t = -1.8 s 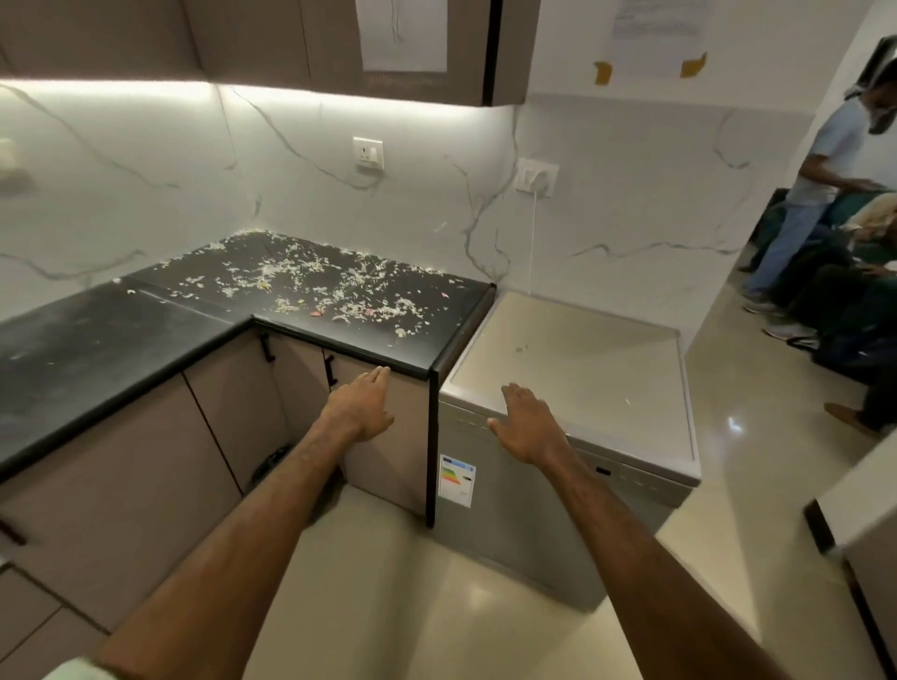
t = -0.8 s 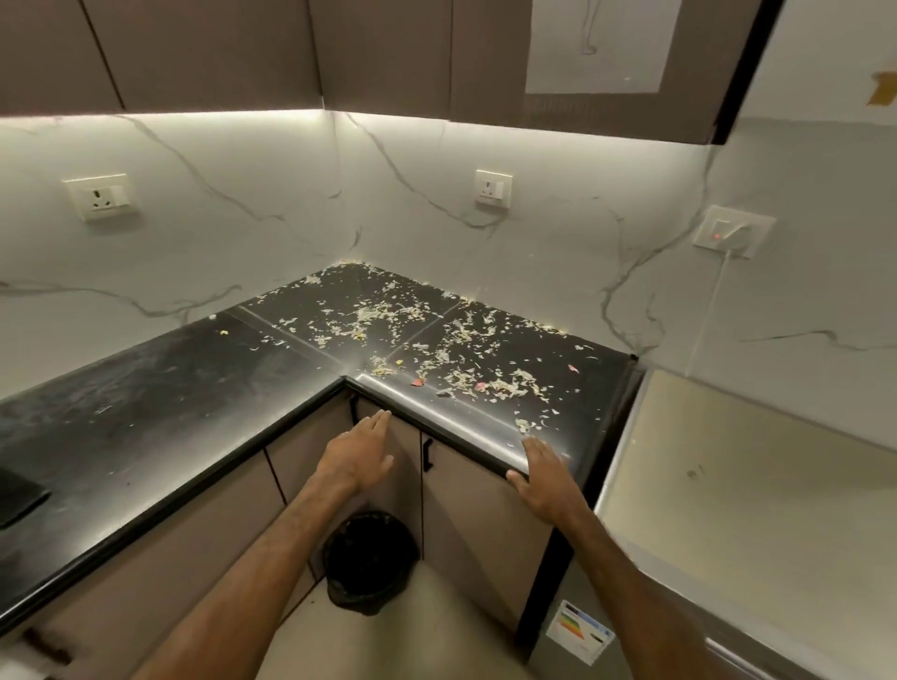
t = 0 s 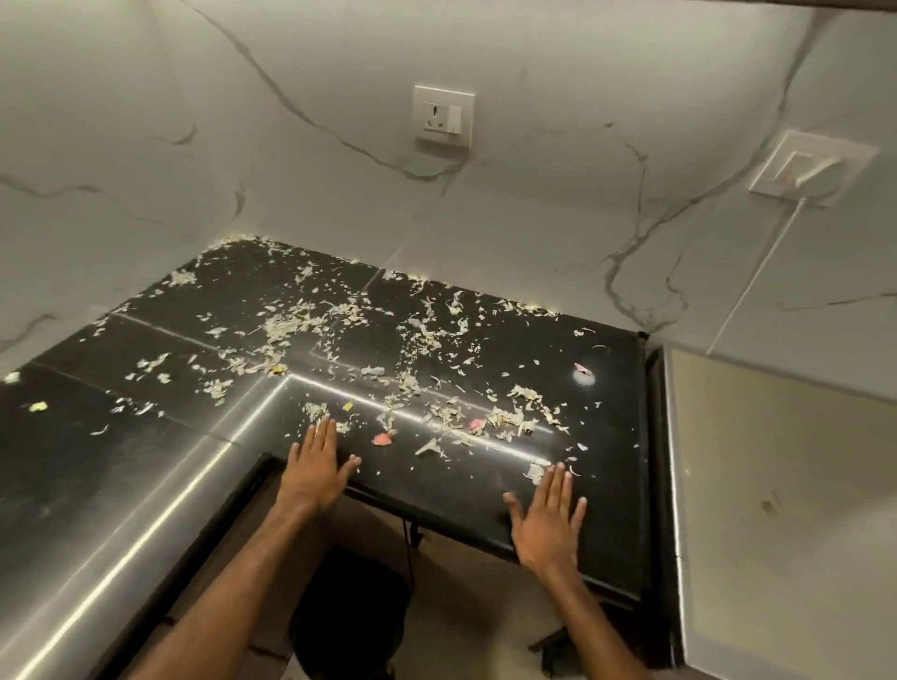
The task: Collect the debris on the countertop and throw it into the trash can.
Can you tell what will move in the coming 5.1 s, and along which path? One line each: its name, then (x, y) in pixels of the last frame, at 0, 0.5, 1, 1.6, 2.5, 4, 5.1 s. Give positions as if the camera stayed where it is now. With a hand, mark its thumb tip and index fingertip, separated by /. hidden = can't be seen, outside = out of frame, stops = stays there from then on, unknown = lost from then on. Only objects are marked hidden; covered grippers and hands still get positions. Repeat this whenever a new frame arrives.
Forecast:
pale peel debris: (364, 365) (380, 356) (397, 355) (426, 363) (407, 359) (409, 362) (394, 368)
left hand: (358, 455)/(328, 419) (425, 442)/(411, 402) (481, 415)/(468, 378) (528, 399)/(513, 369) (521, 355)/(498, 330) (466, 365)/(440, 343) (372, 399)/(347, 378)
right hand: (504, 488)/(551, 465) (490, 451)/(528, 430) (503, 425)/(534, 404) (543, 406)/(561, 385) (577, 341)/(597, 326) (529, 328)/(521, 322) (495, 410)/(513, 396)

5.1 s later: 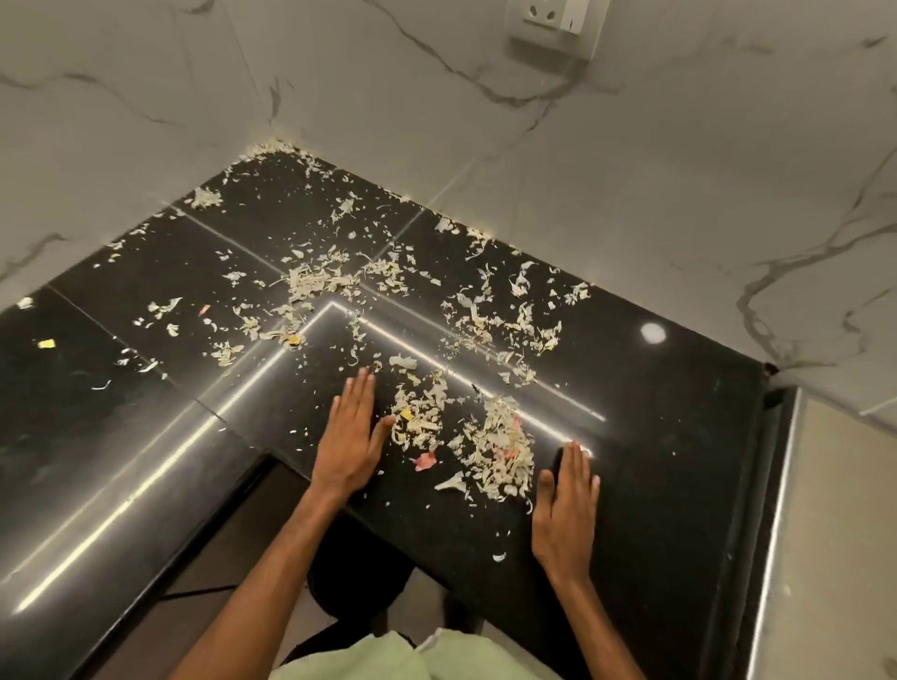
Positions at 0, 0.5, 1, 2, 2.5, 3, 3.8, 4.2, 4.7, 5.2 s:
pale peel debris: (428, 365) (380, 331) (361, 332) (369, 331) (360, 329) (368, 318) (376, 322) (354, 312) (333, 297) (299, 290)
left hand: (391, 416)/(368, 376) (375, 412)/(369, 369) (238, 418)/(231, 380) (160, 430)/(153, 412) (252, 383)/(259, 361) (305, 390)/(295, 350) (322, 374)/(308, 337) (232, 396)/(207, 366) (38, 432)/(15, 419) (11, 377)/outside
right hand: (544, 468)/(572, 440) (404, 419)/(455, 399) (337, 418)/(398, 399) (183, 454)/(180, 413) (289, 443)/(288, 403) (384, 364)/(404, 328) (410, 410)/(460, 387) (301, 407)/(315, 360) (109, 451)/(91, 407) (132, 338)/(134, 306)

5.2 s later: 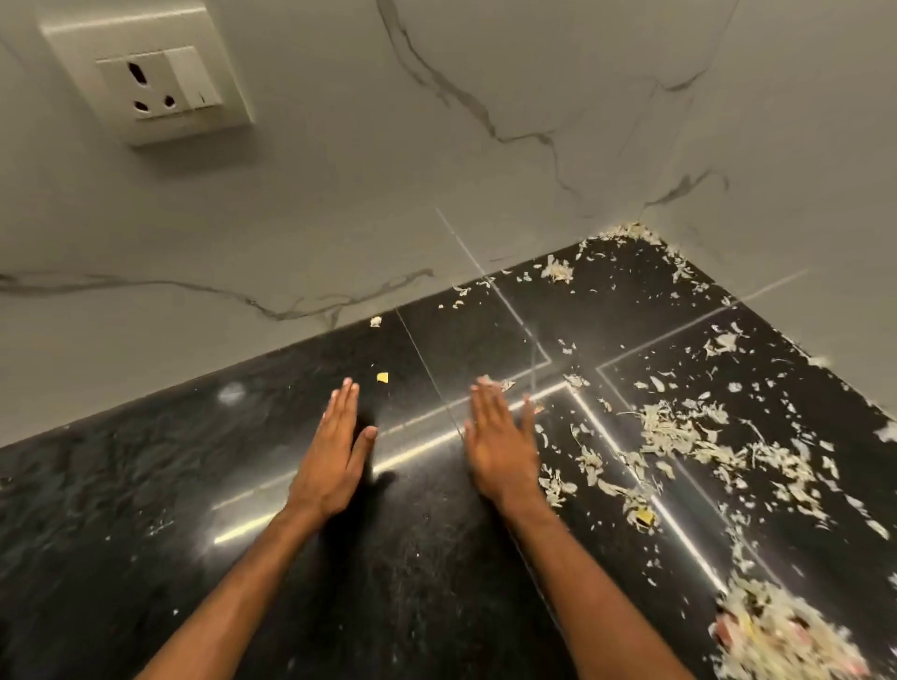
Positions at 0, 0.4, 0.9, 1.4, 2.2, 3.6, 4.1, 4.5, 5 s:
pale peel debris: (701, 470) (668, 434) (681, 438) (655, 425) (639, 352) (587, 267) stops
left hand: (373, 429)/(355, 385) (379, 336)/(370, 310) (546, 375)/(551, 351) (434, 293)/(441, 278) (561, 237)/(567, 237) (598, 215)/(603, 212) stops
right hand: (470, 419)/(481, 382) (537, 441)/(560, 406) (550, 440)/(576, 407) (429, 344)/(431, 304) (561, 262)/(547, 268) (611, 246)/(594, 246) (622, 224)/(602, 231) (612, 227)/(593, 244) (608, 233)/(595, 239)

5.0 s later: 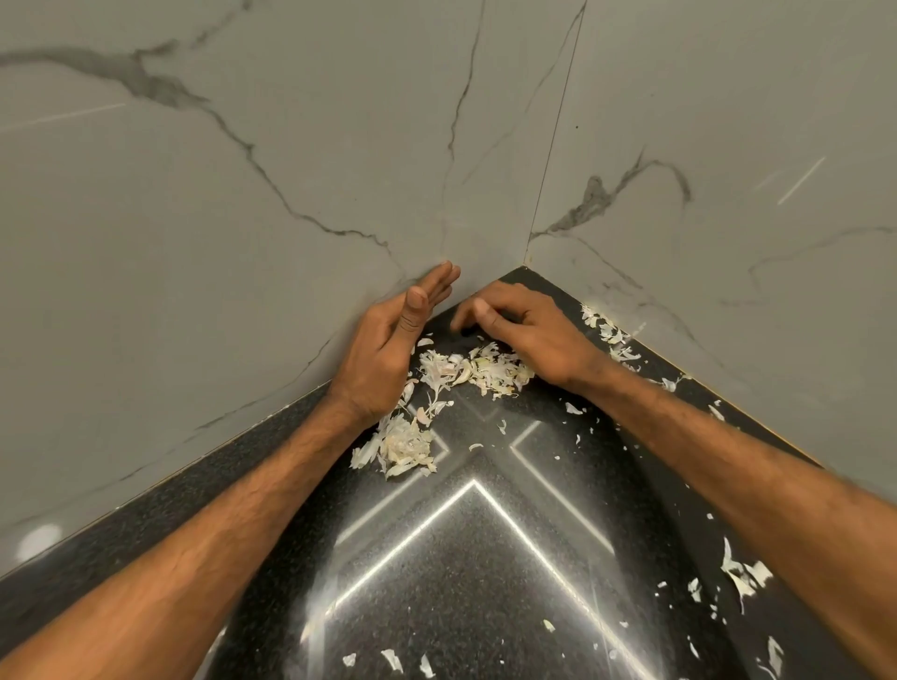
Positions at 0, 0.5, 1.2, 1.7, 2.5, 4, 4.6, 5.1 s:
pale peel debris: (437, 390) (448, 393) (462, 481) (480, 484) (482, 478) outside outside hidden
left hand: (425, 286)/(449, 266) (435, 284)/(459, 281) (331, 374)/(374, 339) (413, 404)/(431, 352) (412, 399)/(430, 351) outside/(206, 606) outside unknown
right hand: (471, 306)/(450, 318) (486, 287)/(462, 299) (480, 397)/(437, 381) (557, 378)/(534, 338) (551, 325)/(542, 291) (489, 590)/(429, 516) outside/(380, 640) outside

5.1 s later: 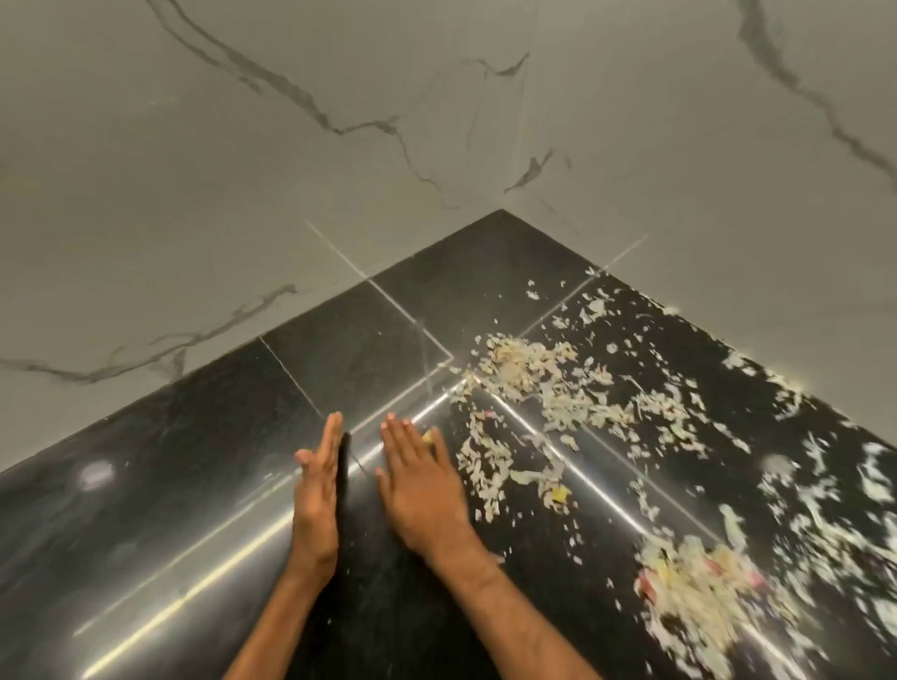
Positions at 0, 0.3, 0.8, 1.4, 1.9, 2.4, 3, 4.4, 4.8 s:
pale peel debris: (617, 456) (650, 488) (658, 498) (664, 488) (664, 487) (658, 460) (677, 468) (698, 490) (681, 481)
left hand: (315, 444)/(343, 419) (333, 501)/(370, 466) (177, 618)/(234, 550) (214, 571)/(255, 520) (320, 496)/(312, 459) (558, 551)/(519, 484) (650, 564)/(618, 493) (699, 542)/(662, 472) (640, 534)/(611, 464)
right hand: (389, 464)/(398, 419) (467, 508)/(479, 456) (370, 614)/(381, 535) (442, 536)/(466, 477) (482, 550)/(498, 491) (673, 555)/(722, 518) (688, 560)/(735, 526) (784, 621)/(828, 599) (750, 610)/(783, 584)

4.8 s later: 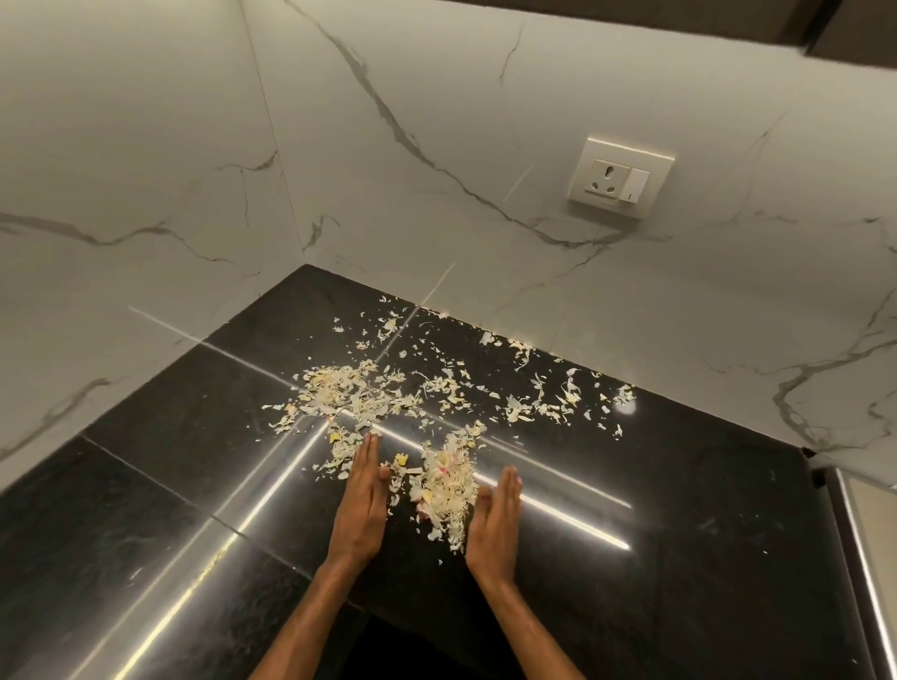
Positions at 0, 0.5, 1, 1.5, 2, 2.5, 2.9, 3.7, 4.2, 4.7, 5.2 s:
pale peel debris: (421, 428) (412, 413) (413, 420) (413, 423) (412, 420) (413, 423) (407, 418) (401, 424) (403, 423) (416, 418) (425, 413)
left hand: (385, 468)/(374, 433) (373, 482)/(359, 447) (349, 472)/(333, 443) (357, 472)/(353, 451) (287, 455)/(285, 437) (232, 460)/(238, 442) (214, 492)/(217, 474) (210, 502)/(216, 484) (289, 483)/(292, 463) (396, 468)/(391, 450) (416, 432)/(415, 420)
right hand: (475, 491)/(503, 470) (401, 479)/(425, 429) (410, 513)/(405, 465) (383, 556)/(371, 508) (321, 516)/(326, 461) (257, 585)/(251, 540) (332, 468)/(344, 430) (253, 634)/(242, 576) (344, 537)/(346, 484) (425, 496)/(470, 456) (595, 432)/(626, 417)

